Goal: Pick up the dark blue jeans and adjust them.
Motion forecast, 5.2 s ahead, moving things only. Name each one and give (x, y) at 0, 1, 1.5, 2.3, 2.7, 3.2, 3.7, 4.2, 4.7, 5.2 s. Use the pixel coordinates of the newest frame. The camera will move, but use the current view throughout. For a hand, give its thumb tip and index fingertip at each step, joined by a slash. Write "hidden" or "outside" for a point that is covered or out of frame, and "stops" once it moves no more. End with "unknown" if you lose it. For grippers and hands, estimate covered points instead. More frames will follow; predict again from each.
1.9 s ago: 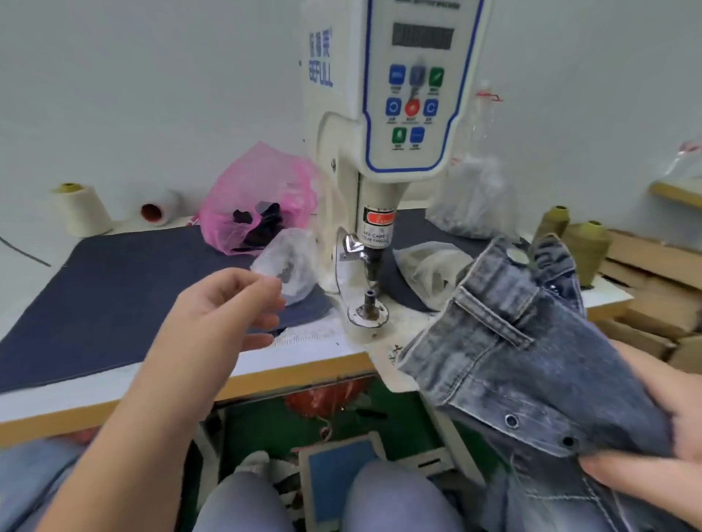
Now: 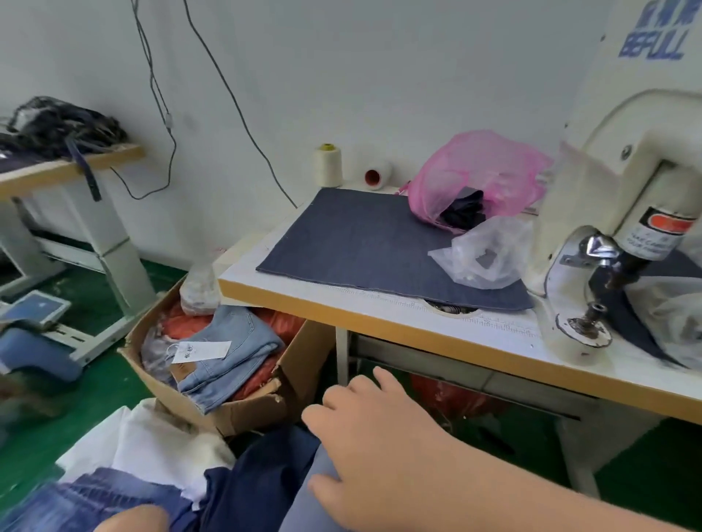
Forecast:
dark blue jeans: hidden hidden (331, 314) (420, 166) (442, 182) (397, 173) (388, 215) (358, 195) (402, 234) (400, 209)

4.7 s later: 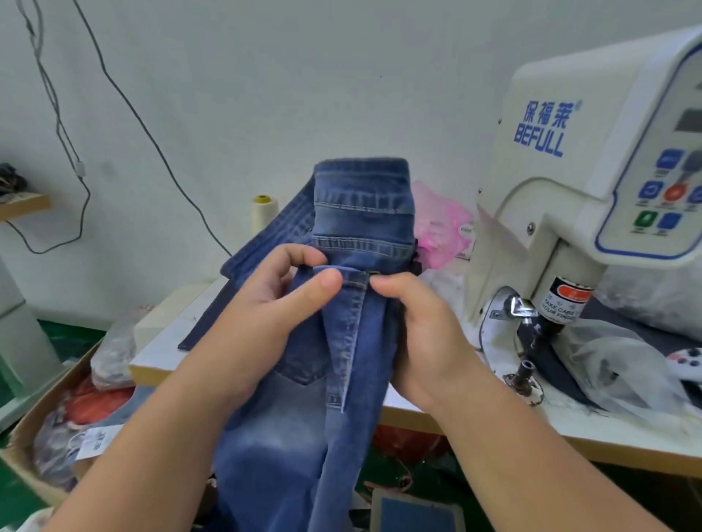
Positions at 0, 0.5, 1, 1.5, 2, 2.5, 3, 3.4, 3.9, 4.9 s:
dark blue jeans: (324, 351) (324, 309) (267, 302) (282, 330) (295, 297) stops
small metal fastener piece: hidden hidden hidden hidden hidden hidden hidden hidden (471, 335) (519, 363)
left hand: (336, 278)/(328, 267) (337, 249)/(342, 212) (269, 255)/(264, 250) (337, 308)/(305, 287) (408, 289)/(414, 289) (408, 320)/(408, 307) (409, 315)/(403, 312) (417, 314)/(411, 312) (501, 329)/(502, 340) (527, 356)/(532, 363)
right hand: (362, 282)/(328, 272) (287, 326)/(307, 279) (296, 229)/(330, 209) (402, 400)/(393, 377) (640, 358)/(632, 356) (613, 382)/(605, 386) (603, 373)/(602, 387) (614, 376)/(606, 386) stops

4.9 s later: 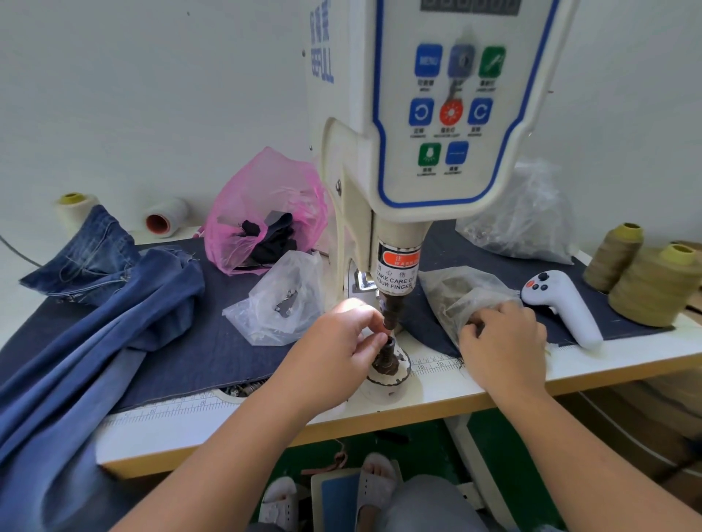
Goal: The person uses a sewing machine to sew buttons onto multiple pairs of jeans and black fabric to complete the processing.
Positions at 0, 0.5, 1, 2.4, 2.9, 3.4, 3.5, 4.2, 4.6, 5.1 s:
left hand: (386, 331)/(385, 342) (288, 304)/(296, 295) (271, 312)/(275, 308) stops
right hand: (478, 320)/(478, 335) (488, 320)/(483, 330) (483, 322)/(481, 323) (473, 328)/(472, 338) (481, 329)/(479, 348) (473, 341)/(474, 344) (470, 336)/(474, 340) (482, 336)/(487, 336) (488, 328)/(490, 336) (400, 331)/(420, 322)

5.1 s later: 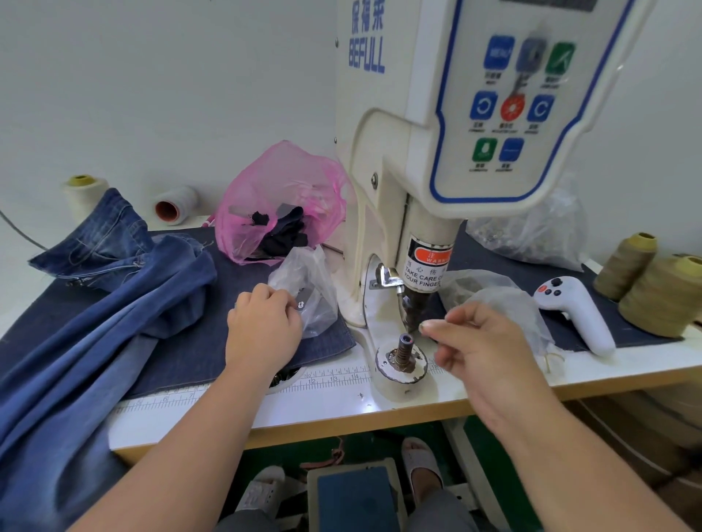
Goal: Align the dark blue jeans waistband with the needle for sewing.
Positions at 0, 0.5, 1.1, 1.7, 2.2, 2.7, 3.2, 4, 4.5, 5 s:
dark blue jeans: (101, 320) (101, 320) (101, 320) (101, 320) (101, 320) (88, 300) (117, 282) (224, 360) (264, 395) (320, 432)
left hand: (285, 304)/(290, 300) (284, 305)/(288, 302) (284, 304)/(288, 301) (285, 304)/(289, 300) (285, 302)/(291, 300) (196, 271)/(191, 251) (188, 288)/(150, 274) (81, 337)/(120, 292) unknown
right hand: (418, 329)/(440, 320) (404, 335)/(428, 322) (417, 339)/(418, 327) (433, 335)/(433, 324) (437, 345)/(440, 338) (388, 397)/(391, 397) (338, 413)/(338, 411) (225, 355)/(200, 306) (364, 388)/(327, 336) (451, 456)/(423, 360)

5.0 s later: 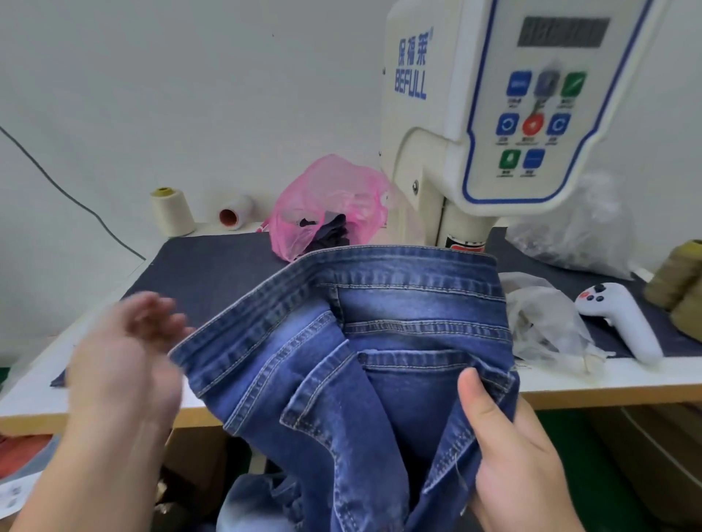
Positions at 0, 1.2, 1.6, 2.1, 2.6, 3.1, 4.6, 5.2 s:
dark blue jeans: (367, 389) (437, 391) (462, 429) (466, 454) (464, 446) (465, 444) (435, 408) (443, 415)
left hand: (152, 292)/(162, 297) (406, 362)/(344, 344) (447, 426)/(425, 398) (460, 414)/(453, 406) (482, 371)/(462, 387) (469, 462)/(438, 427) (409, 334)/(412, 328) (411, 335)/(406, 332)
right hand: (476, 405)/(456, 344) (500, 411)/(620, 336) (454, 414)/(435, 333) (540, 411)/(504, 408) (541, 404)/(491, 398) (511, 396)/(486, 414) (472, 339)/(471, 353) (473, 337)/(472, 348)

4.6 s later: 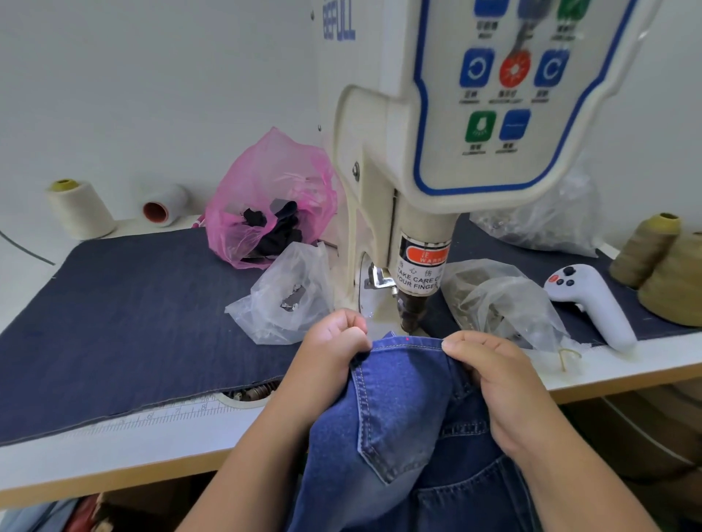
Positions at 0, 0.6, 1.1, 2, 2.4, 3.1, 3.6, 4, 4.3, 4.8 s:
dark blue jeans: (400, 439) (410, 447) (410, 447) (409, 452) (414, 459) (408, 521) (410, 487) (406, 443) (399, 441) (401, 438)
left hand: (366, 349)/(369, 344) (369, 350)/(363, 348) (370, 351)/(364, 346) (370, 351)/(363, 347) (381, 354)/(386, 353) (367, 447)/(318, 468) (400, 407)/(377, 445) (377, 332)/(360, 364) (378, 354)/(364, 365) (376, 354)/(362, 363)
right hand: (440, 345)/(439, 367) (440, 344)/(440, 361) (443, 342)/(447, 350) (444, 343)/(441, 362) (440, 345)/(436, 371) (454, 445)/(425, 459) (467, 366)/(445, 365) (440, 345)/(442, 363) (434, 353)/(428, 357) (435, 348)/(429, 368)

